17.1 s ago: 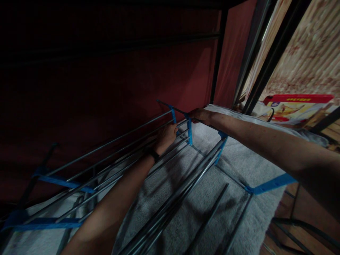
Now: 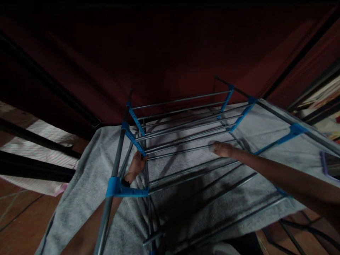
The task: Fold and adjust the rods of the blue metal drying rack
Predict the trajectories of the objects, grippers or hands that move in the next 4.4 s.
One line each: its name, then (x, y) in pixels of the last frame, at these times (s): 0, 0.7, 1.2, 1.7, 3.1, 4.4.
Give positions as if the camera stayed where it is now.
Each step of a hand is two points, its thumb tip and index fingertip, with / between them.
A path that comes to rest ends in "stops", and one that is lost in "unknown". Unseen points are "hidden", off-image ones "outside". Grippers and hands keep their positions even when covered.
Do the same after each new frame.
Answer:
blue and grey metal rack: (194, 156) (193, 158) (193, 156) (194, 157) (192, 157) (217, 165)
grey metal rod: (189, 149) (190, 153) (189, 140) (187, 140) (186, 141) (209, 146)
left hand: (147, 157)/(144, 157) (146, 157)/(142, 151) (145, 153)/(141, 147) (144, 153)/(143, 150) (144, 151)/(143, 149) (151, 165)/(152, 146)
right hand: (214, 150)/(212, 147) (209, 151)/(203, 148) (183, 146)/(178, 145) (170, 143)/(166, 145) (169, 143)/(166, 147) (257, 166)/(253, 162)

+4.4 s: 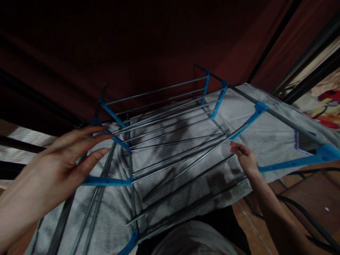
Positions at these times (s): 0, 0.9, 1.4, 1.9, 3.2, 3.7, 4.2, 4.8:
blue and grey metal rack: (181, 149) (189, 132) (186, 130) (186, 132) (180, 142) stops
left hand: (104, 153)/(112, 136) (199, 124)/(200, 121) (203, 122)/(204, 122) (202, 122)/(204, 124) (134, 153)/(130, 148) (130, 155)/(128, 150) stops
right hand: (232, 148)/(231, 145) (215, 123)/(213, 117) (214, 123)/(213, 118) (215, 123)/(213, 117) (186, 134)/(179, 130) (169, 138)/(166, 137) stops

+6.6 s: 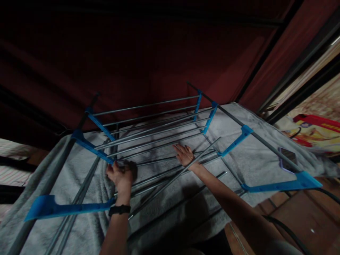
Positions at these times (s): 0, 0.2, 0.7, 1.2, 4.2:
grey metal rod: (178, 175) (178, 175) (171, 176) (181, 189) (167, 198)
left hand: (131, 165)/(125, 159) (166, 177)/(167, 169) (166, 189)/(169, 179) (172, 201)/(176, 195) unknown
right hand: (177, 156)/(173, 147) (183, 159)/(180, 150) (186, 165)/(181, 159) (201, 201)/(194, 195) (125, 134)/(119, 134)

